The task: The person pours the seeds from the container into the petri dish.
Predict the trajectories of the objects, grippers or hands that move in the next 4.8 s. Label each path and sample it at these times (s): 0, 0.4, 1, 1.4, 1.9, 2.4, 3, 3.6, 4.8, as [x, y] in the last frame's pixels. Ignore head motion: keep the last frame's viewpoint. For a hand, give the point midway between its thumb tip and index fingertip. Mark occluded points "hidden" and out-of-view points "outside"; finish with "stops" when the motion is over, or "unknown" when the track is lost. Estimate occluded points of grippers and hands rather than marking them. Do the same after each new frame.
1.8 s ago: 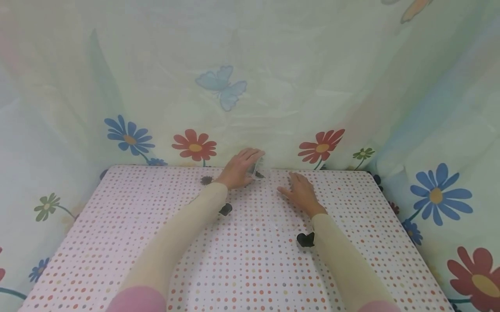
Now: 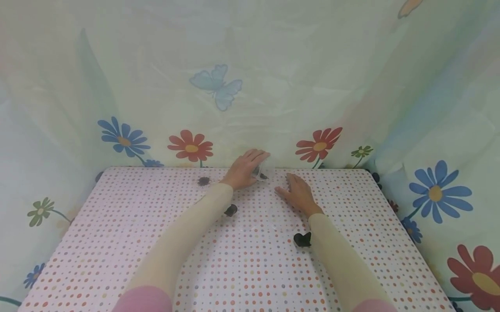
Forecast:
clear plastic seed container: [259, 170] [263, 170] [267, 172] [268, 171] [270, 172] [273, 171] [276, 174] stops
left hand: [274, 165] [278, 166] [281, 167] [281, 167] [282, 166] [285, 166] [290, 169] [294, 171] [294, 171]

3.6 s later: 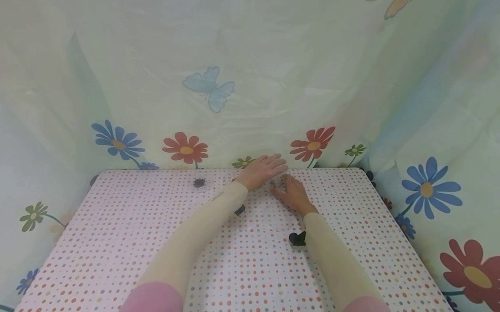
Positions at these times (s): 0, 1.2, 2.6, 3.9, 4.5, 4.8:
clear plastic seed container: [273, 175] [272, 174] [265, 172] [252, 174] [245, 174] [241, 173]
left hand: [289, 171] [289, 171] [277, 167] [264, 171] [258, 171] [254, 171]
right hand: [289, 182] [287, 184] [291, 179] [284, 185] [283, 185] [278, 188]

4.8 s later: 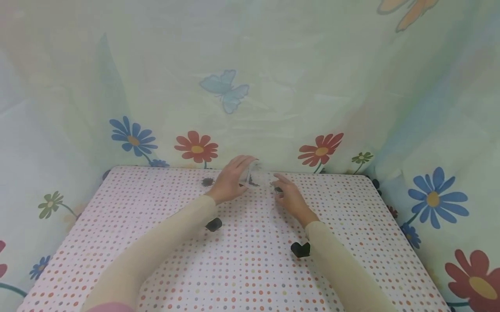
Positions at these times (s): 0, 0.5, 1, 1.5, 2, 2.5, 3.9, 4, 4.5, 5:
clear plastic seed container: [250, 173] [241, 175] [236, 176] [230, 176] [221, 178] [213, 178] [195, 180] [194, 180] [185, 180] [178, 180]
left hand: [263, 172] [252, 174] [244, 175] [237, 175] [230, 176] [224, 176] [204, 176] [203, 176] [193, 176] [186, 177]
right hand: [285, 190] [280, 195] [273, 195] [267, 188] [264, 187] [259, 187] [251, 189] stops

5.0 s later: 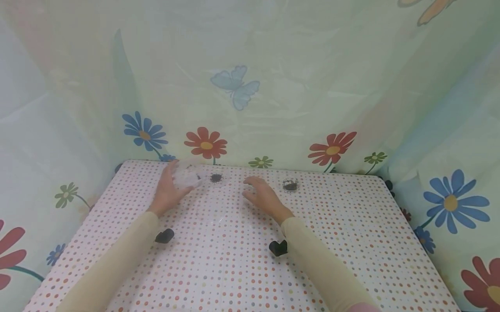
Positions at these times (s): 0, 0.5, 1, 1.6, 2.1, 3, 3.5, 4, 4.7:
left hand: [195, 173] [188, 174] [184, 176] [185, 176] [188, 173] [203, 175] [212, 185] [218, 194] [227, 209]

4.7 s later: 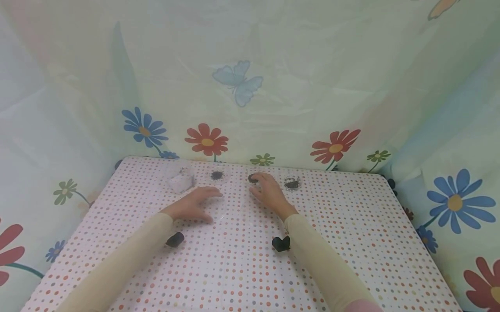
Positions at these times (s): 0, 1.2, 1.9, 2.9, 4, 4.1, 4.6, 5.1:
clear petri dish lid: [216, 207] [216, 202] [216, 194] [216, 185] [219, 180] [219, 179] [220, 175] [220, 173]
left hand: [229, 207] [230, 202] [230, 195] [233, 184] [234, 180] [234, 179] [234, 175] [235, 174]
right hand: [262, 184] [263, 186] [261, 187] [263, 193] [260, 197] [260, 198] [260, 203] [256, 210]

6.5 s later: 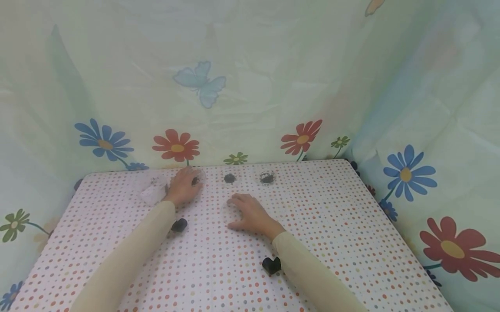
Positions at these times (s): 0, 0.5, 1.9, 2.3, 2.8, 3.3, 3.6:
clear petri dish lid: [234, 211] [235, 207] [235, 199] [234, 197] [233, 194] [231, 192] [231, 190]
right hand: [239, 214] [239, 208] [243, 198] [241, 196] unknown

